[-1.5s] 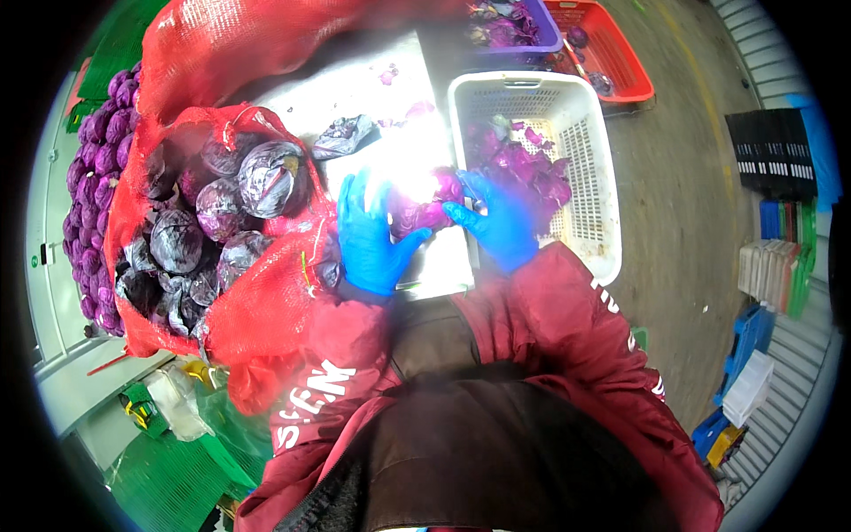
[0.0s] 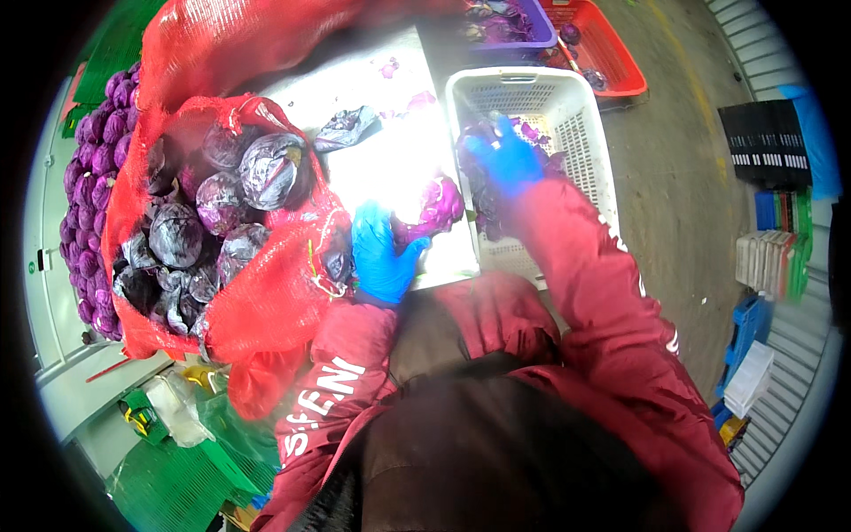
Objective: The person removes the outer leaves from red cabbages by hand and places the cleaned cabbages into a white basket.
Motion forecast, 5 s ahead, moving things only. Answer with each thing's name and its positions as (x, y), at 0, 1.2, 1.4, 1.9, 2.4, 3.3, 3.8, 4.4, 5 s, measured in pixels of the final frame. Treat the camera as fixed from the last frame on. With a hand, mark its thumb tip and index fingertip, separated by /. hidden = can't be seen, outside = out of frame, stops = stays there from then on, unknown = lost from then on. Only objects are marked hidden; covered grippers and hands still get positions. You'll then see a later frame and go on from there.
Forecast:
red cabbage: (410, 206) (408, 205) (410, 204) (412, 201) (424, 194) (420, 203) (423, 216) (426, 220) (397, 203)
small knife: (489, 133) (456, 170) (466, 160) hidden hidden (468, 143) (469, 178) hidden hidden
left hand: (424, 240)/(386, 194) (428, 242)/(401, 196) (432, 238)/(406, 202) (410, 231)/(393, 191) (464, 214)/(426, 174) (461, 243)/(421, 182) (453, 252)/(415, 197) (451, 250)/(417, 202) (377, 197)/(396, 183)
right hand: (463, 141)/(479, 128) (446, 180)/(451, 170) (472, 168)/(473, 167) (450, 179)/(446, 160) (459, 196)/(473, 154) (467, 149)/(468, 152) (458, 193)/(460, 188) (455, 220)/(461, 196) (512, 206)/(507, 190)

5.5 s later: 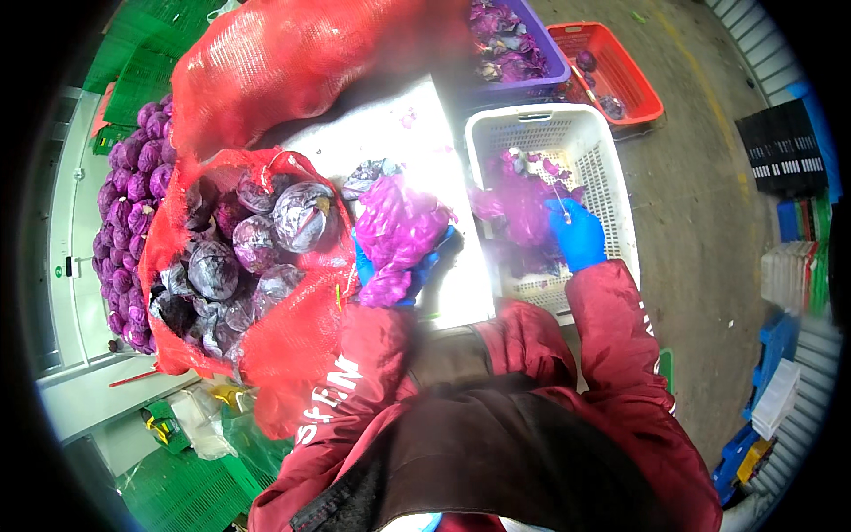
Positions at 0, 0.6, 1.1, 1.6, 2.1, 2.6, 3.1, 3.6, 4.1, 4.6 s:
red cabbage: (399, 226) (445, 236) (449, 249) (440, 256) (433, 263) (429, 272) (416, 305) (342, 314) (163, 317) (131, 331)
small knife: (558, 202) (507, 205) (509, 197) (528, 183) (499, 239) (493, 269) (488, 294) (431, 300) (407, 219) (432, 211)
left hand: (398, 230)/(410, 201) (428, 273)/(426, 203) (414, 261)/(433, 236) (445, 276)/(426, 220) (436, 286)/(423, 226) (403, 285)/(416, 243) (367, 306)/(410, 267) (306, 322)/(338, 281) (156, 345)/(157, 308) (127, 349)/(123, 325)
right hand: (548, 212)/(549, 202) (475, 231)/(472, 185) (473, 230)/(478, 200) (487, 247)/(486, 220) (468, 260)/(466, 237) (461, 257)/(470, 245) (467, 251)/(468, 246) (416, 266)/(416, 271) (411, 259)/(412, 249) (424, 233)/(425, 239)

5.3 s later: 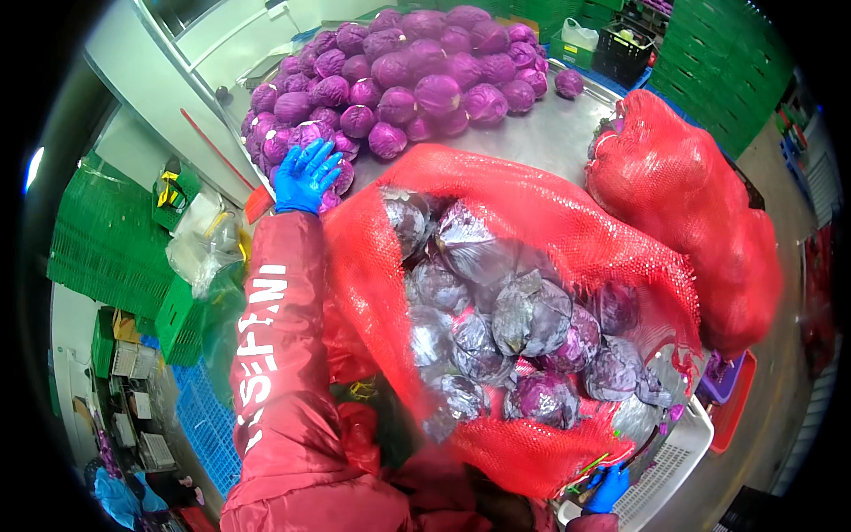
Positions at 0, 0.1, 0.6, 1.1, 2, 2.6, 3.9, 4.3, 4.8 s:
red cabbage: (613, 368) (613, 368) (613, 368) (613, 368) (641, 411) (636, 444) (644, 448) (640, 469) (628, 474)
small knife: (645, 452) (644, 449) (653, 452) (636, 450) (639, 437) (637, 471) (629, 439) (639, 485) (670, 475)
left hand: (293, 148)/(318, 140) (296, 156)/(321, 149) (378, 231)/(412, 217) (616, 383)/(620, 348) (638, 423)/(644, 378) (639, 452)/(649, 411) (640, 458)/(660, 422) (631, 488)/(666, 443) (611, 499)/(644, 458)
right hand: (614, 463)/(613, 464) (614, 464)/(612, 466) (621, 468)/(628, 455) (621, 466)/(629, 451) (626, 442)/(623, 433) (622, 485)/(624, 481) (600, 463)/(610, 451) (629, 490)/(660, 469) (656, 475)/(661, 471)

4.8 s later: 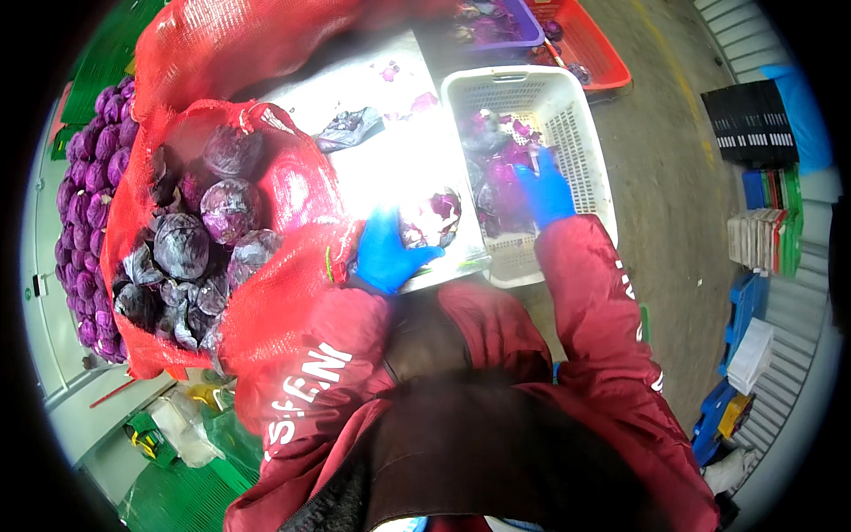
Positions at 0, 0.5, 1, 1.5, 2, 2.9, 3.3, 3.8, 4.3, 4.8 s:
red cabbage: (422, 215) (410, 204) (416, 211) (432, 207) (420, 205) (424, 214) (429, 208) (423, 200) (419, 196) (435, 188)
small knife: (531, 152) (500, 166) (461, 186) (440, 148) (447, 179) (512, 146) (462, 175) (464, 166) (467, 157) (469, 148)
left hand: (441, 253)/(414, 185) (439, 235)/(401, 173) (444, 236)/(402, 182) (456, 239)/(414, 175) (435, 236)/(401, 183) (447, 249)/(425, 183) (464, 233)/(421, 186) (464, 224)/(430, 183) (455, 236)/(409, 183) (446, 220)/(401, 168)
right hand: (506, 170)/(518, 159) (460, 178)/(469, 176) (449, 192)/(457, 180) (440, 161)/(446, 160) (441, 187)/(449, 162) (483, 157)/(491, 148) (454, 181)/(453, 173) (456, 201)/(473, 159) (470, 168)/(477, 162) (451, 170)/(462, 160)

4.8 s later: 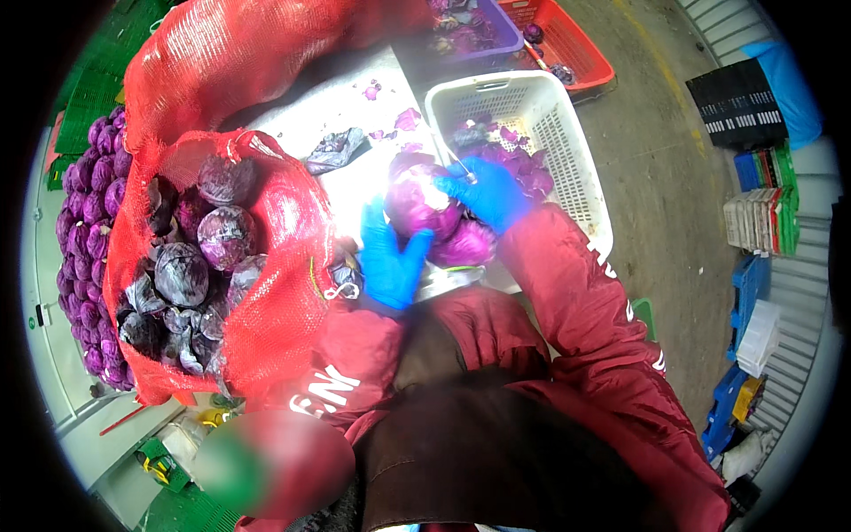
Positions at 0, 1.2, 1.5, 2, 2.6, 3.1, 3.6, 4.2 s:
small knife: (455, 160) (457, 163) (456, 174) (442, 193) (452, 186) (452, 182) stops
left hand: (436, 233)/(389, 185) (432, 249)/(390, 188) (438, 242)/(397, 181) (438, 234)/(384, 184) (440, 233)/(387, 180) (436, 225)/(382, 181) (443, 228)/(388, 178) (440, 227)/(405, 171)
right hand: (438, 183)/(450, 172) (443, 178)/(460, 167) (446, 200)/(459, 180) (433, 216)/(461, 174) (437, 208)/(456, 178) (479, 211)/(484, 188) (442, 202)/(457, 194) (447, 196)/(451, 162)

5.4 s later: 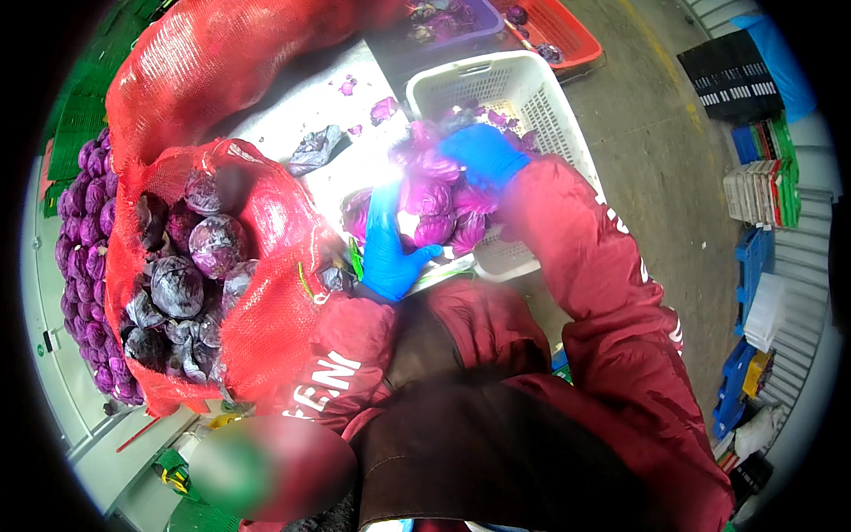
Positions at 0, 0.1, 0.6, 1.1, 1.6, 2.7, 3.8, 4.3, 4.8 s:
red cabbage: (420, 210) (421, 214) (410, 227) (383, 224) (382, 222) (383, 222) (238, 303) (136, 368) (116, 390)
small knife: (458, 144) (460, 143) (443, 174) hidden hidden hidden (377, 115) (393, 144) (425, 128)
left hand: (443, 249)/(396, 180) (444, 258)/(399, 188) (440, 261)/(405, 194) (410, 253)/(352, 190) (412, 243)/(369, 192) (330, 234)/(349, 209) (202, 346)/(207, 294) (137, 408)/(123, 374) (119, 414)/(117, 393)
right hand: (440, 156)/(451, 162) (453, 154)/(465, 150) (433, 187)/(442, 178) (446, 194)/(450, 168) (407, 244)/(398, 218) (436, 198)/(435, 174) (382, 160)/(387, 150) (393, 167)/(392, 182) (426, 159)/(431, 165)

